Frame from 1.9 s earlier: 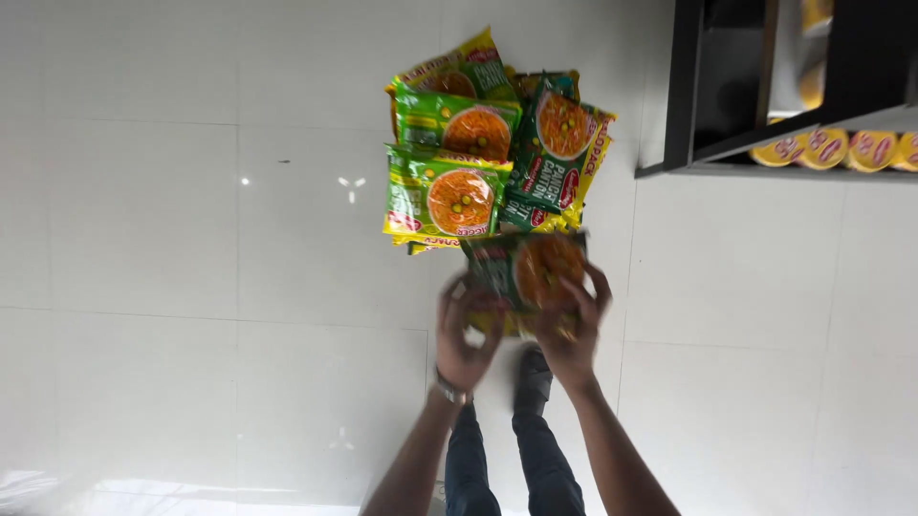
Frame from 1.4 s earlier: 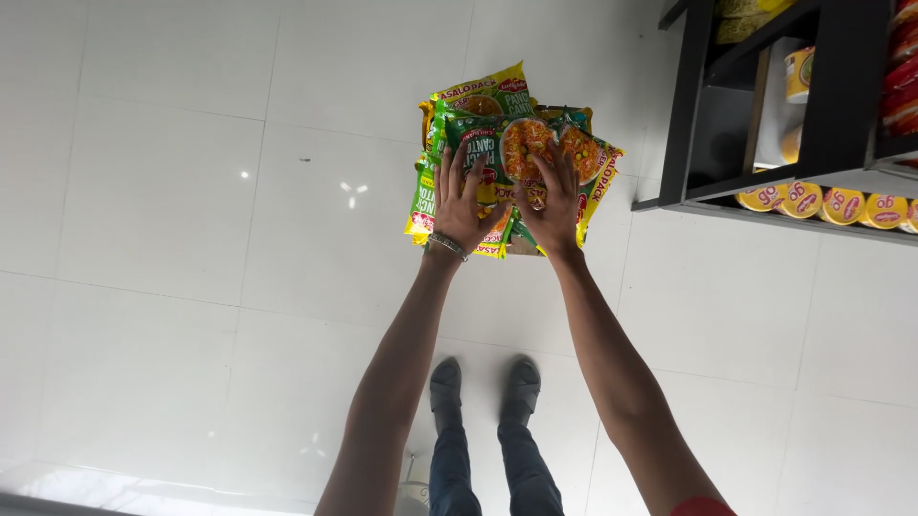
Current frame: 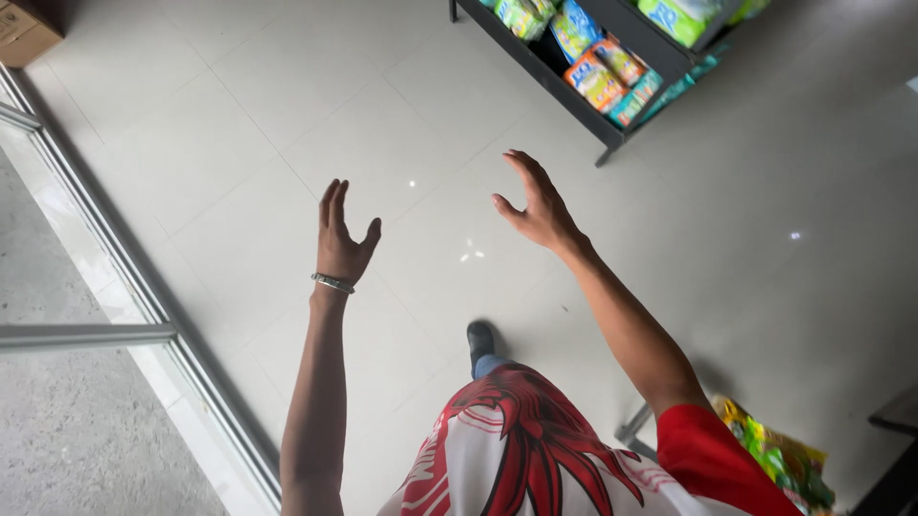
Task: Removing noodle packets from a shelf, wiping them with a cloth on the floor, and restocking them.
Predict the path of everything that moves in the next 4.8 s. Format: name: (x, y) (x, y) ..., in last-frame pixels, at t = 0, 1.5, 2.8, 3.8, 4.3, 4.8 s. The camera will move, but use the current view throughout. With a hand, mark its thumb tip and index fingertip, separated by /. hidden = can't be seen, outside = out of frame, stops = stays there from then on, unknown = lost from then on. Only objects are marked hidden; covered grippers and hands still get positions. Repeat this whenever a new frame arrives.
left hand: (377, 226)/(345, 184) outside outside outside outside outside
right hand: (496, 199)/(508, 155) outside outside outside outside outside

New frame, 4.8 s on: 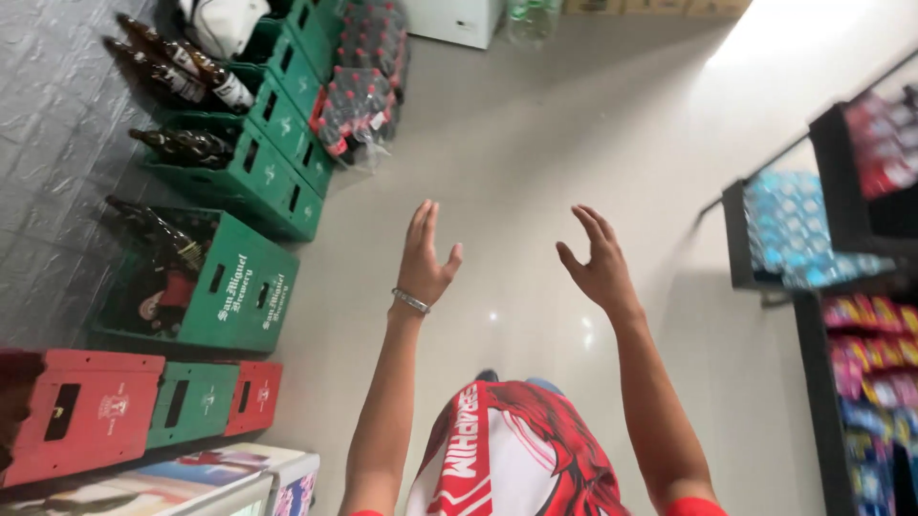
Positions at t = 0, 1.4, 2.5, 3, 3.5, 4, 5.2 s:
red cloth: hidden (161, 304) (161, 304) (161, 304) (161, 304) (161, 304) (25, 226)
dark brown glass bottle: hidden hidden hidden (148, 309) (148, 309) (159, 289) (149, 310)
left hand: (458, 246)/(432, 203) (360, 24)/(321, 4) (356, 83)/(321, 81) (281, 214)/(234, 227) (186, 290)/(138, 305) (186, 294)/(149, 288) (179, 302)/(140, 326)
right hand: (557, 251)/(573, 212) outside (341, 42)/(312, 35) (266, 178)/(233, 172) (208, 292)/(197, 286) (212, 317)/(204, 297) (85, 200)/(83, 199)

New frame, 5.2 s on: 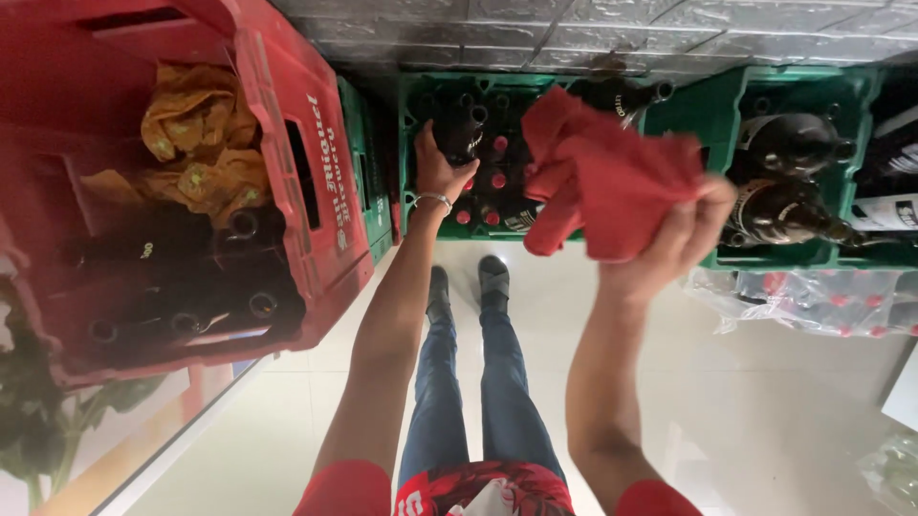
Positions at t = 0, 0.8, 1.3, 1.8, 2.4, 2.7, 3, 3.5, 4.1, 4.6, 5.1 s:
red cloth: (610, 175) (530, 407) outside outside outside outside outside outside outside outside outside
left hand: (477, 164)/(430, 118) (521, 418)/(474, 317) outside outside outside outside outside outside outside outside outside
right hand: (679, 194)/(680, 187) (589, 312)/(563, 264) outside outside outside outside outside outside outside outside outside

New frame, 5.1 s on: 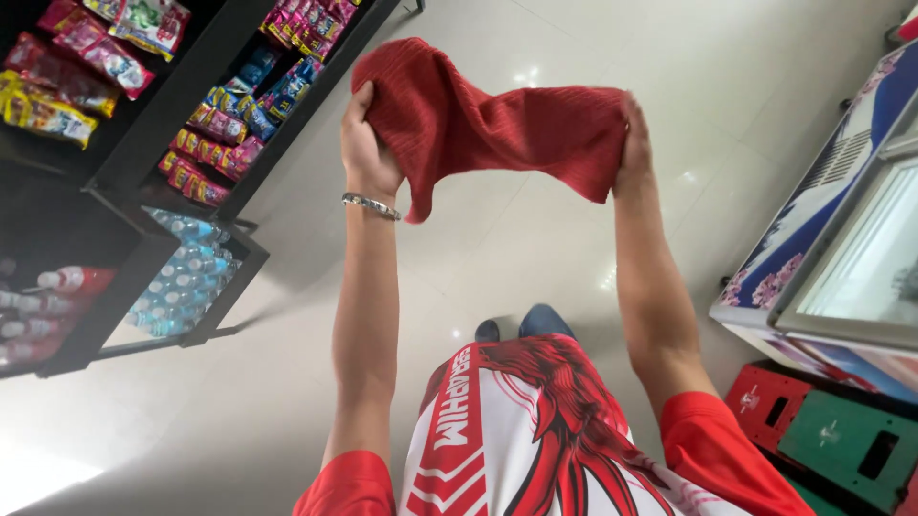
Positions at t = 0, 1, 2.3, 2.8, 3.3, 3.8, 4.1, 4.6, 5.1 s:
red cloth: (488, 126) outside outside outside outside outside outside outside outside
left hand: (365, 84)/(387, 70) outside outside outside outside outside outside outside outside
right hand: (629, 90)/(597, 90) outside outside outside outside outside outside outside outside

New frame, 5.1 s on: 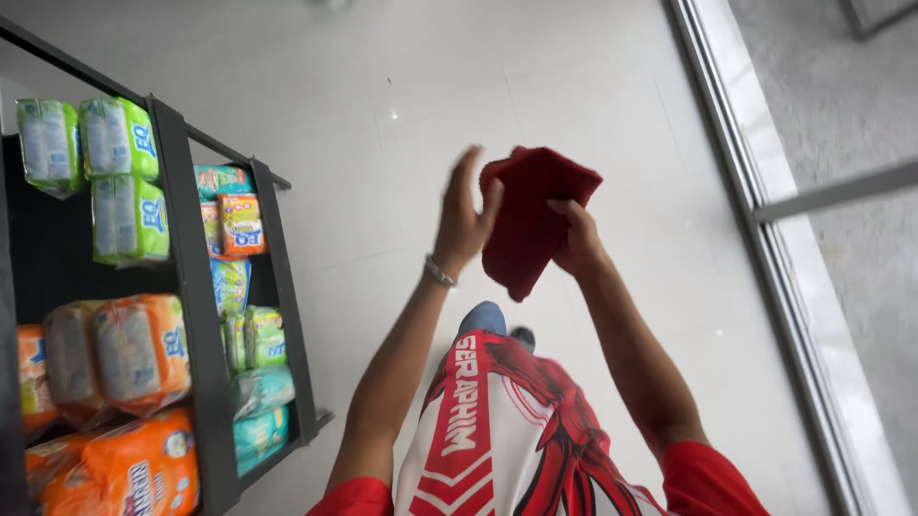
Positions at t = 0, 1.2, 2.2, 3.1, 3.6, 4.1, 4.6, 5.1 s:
red cloth: (534, 215) outside outside outside outside outside outside outside
left hand: (490, 179)/(470, 146) outside outside outside outside outside outside outside
right hand: (552, 202)/(532, 189) outside outside outside outside outside outside outside

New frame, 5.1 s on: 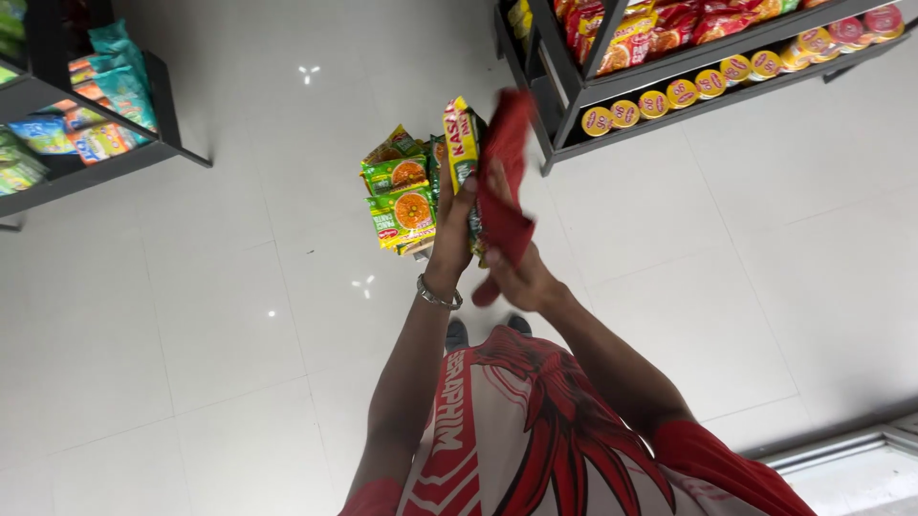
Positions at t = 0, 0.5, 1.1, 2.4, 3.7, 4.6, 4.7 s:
dark green and yellow Pancit Canton noodle packet: (465, 172) (442, 211) (440, 182) (693, 66) (226, 118) outside outside
red cloth: (505, 186) (482, 204) (473, 205) (744, 125) (322, 169) outside outside
left hand: (467, 182)/(455, 149) (419, 201)/(451, 188) (425, 174)/(456, 166) (645, 93)/(640, 72) (205, 139)/(199, 123) outside outside
right hand: (493, 234)/(496, 179) (472, 226)/(479, 183) (464, 238)/(480, 189) (726, 85)/(753, 36) (300, 106)/(308, 104) outside outside

